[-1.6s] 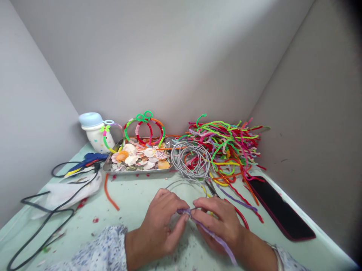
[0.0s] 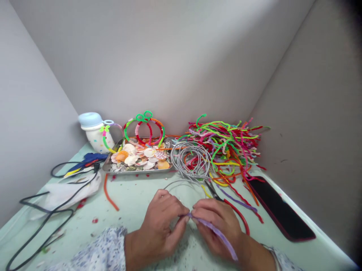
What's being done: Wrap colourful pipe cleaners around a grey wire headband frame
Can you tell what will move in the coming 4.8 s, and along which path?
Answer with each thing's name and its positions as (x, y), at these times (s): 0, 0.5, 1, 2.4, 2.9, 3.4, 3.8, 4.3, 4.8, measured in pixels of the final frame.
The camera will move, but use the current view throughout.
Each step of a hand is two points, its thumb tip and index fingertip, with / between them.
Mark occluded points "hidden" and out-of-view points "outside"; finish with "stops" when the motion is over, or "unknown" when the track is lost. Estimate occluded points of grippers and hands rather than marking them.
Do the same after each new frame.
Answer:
purple pipe cleaner: (208, 224) (207, 214) (205, 214) (196, 202) (193, 201) (194, 197) stops
left hand: (184, 217)/(191, 218) (184, 216)/(190, 216) (183, 217)/(188, 219) (182, 217)/(186, 217) (183, 219)/(185, 222) (183, 214)/(187, 215) (182, 211)/(185, 215) (182, 213)/(187, 215) (183, 213)/(188, 216)
right hand: (200, 219)/(193, 215) (198, 214)/(193, 213) (196, 215)/(191, 214) (194, 209)/(194, 219) (193, 210)/(193, 220) (194, 205)/(194, 214) (197, 215)/(193, 213) stops

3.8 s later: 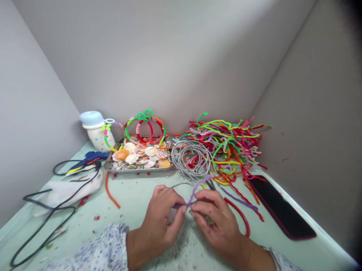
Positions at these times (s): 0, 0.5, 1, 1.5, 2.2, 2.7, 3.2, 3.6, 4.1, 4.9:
purple pipe cleaner: (193, 193) (193, 193) (193, 194) (193, 194) (192, 194) (190, 200) (188, 206) (188, 206) (193, 220) (195, 223)
right hand: (198, 212)/(194, 210) (197, 209)/(190, 206) (199, 211)/(192, 208) (196, 209)/(191, 206) (195, 208)/(189, 204) (195, 206)/(190, 206) (195, 206)/(190, 209) (193, 205)/(189, 208) (192, 205)/(189, 210) (193, 205)/(192, 211)

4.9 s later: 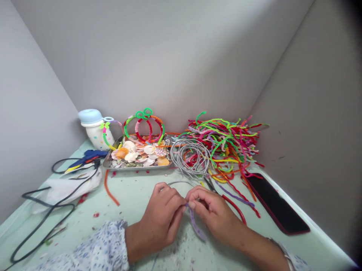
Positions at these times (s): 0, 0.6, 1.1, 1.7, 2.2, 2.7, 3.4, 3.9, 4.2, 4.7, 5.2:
purple pipe cleaner: (192, 219) (189, 209) (186, 213) (184, 218) (186, 216) (184, 222) (186, 217) (188, 218) (188, 216) (187, 202) (186, 195)
left hand: (181, 208)/(187, 209) (182, 204)/(187, 202) (182, 202)/(187, 205) (182, 200)/(186, 206) (182, 198)/(185, 206) (182, 200)/(185, 210) (183, 202)/(185, 205) (184, 203)/(185, 206) (183, 204)/(185, 207) (185, 205)/(183, 210) (187, 204)/(185, 205)
right hand: (191, 202)/(190, 208) (197, 196)/(191, 194) (195, 197)/(189, 199) (195, 198)/(189, 201) (195, 197)/(190, 201) (195, 198)/(191, 203) (196, 197)/(191, 203) (196, 198)/(192, 204) (196, 198)/(192, 205) (195, 201)/(190, 206) (196, 196)/(193, 205)

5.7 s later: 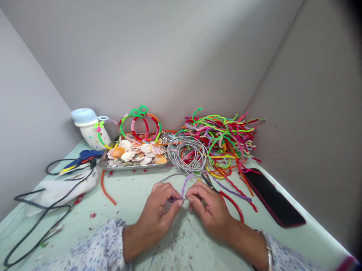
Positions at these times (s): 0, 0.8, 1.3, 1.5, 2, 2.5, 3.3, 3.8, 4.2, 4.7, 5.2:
left hand: (182, 200)/(179, 206) (181, 199)/(180, 199) (179, 198)/(179, 202) (179, 199)/(178, 204) (178, 202)/(178, 206) (183, 205)/(185, 204) (182, 201)/(184, 206) (181, 197)/(183, 201) (180, 198)/(182, 200) stops
right hand: (191, 196)/(188, 204) (192, 192)/(189, 199) (191, 195)/(187, 200) (191, 196)/(187, 202) (189, 200)/(186, 203) (189, 196)/(190, 203) (189, 195)/(193, 207) (189, 197)/(187, 198) (190, 197)/(187, 201) (191, 199)/(187, 199) (190, 197)/(183, 196)

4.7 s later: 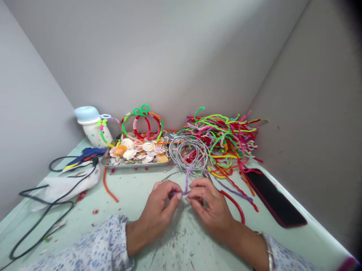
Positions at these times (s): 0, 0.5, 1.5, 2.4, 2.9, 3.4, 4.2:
purple pipe cleaner: (187, 185) (187, 185) (187, 185) (186, 186) (186, 191) (185, 196) (186, 197)

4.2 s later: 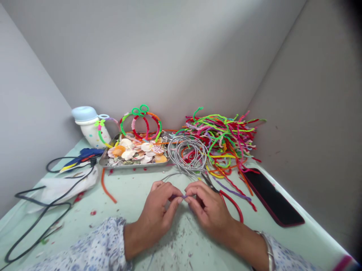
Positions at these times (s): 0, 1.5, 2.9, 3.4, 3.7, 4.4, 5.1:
purple pipe cleaner: (184, 197) (189, 207) (190, 209) (188, 205) (187, 206) (187, 209) (187, 211)
right hand: (191, 198)/(187, 198) (189, 194)/(188, 200) (188, 193)/(186, 201) (193, 189)/(190, 195) (191, 193)/(187, 194) (190, 199)/(184, 197) (189, 200)/(184, 198)

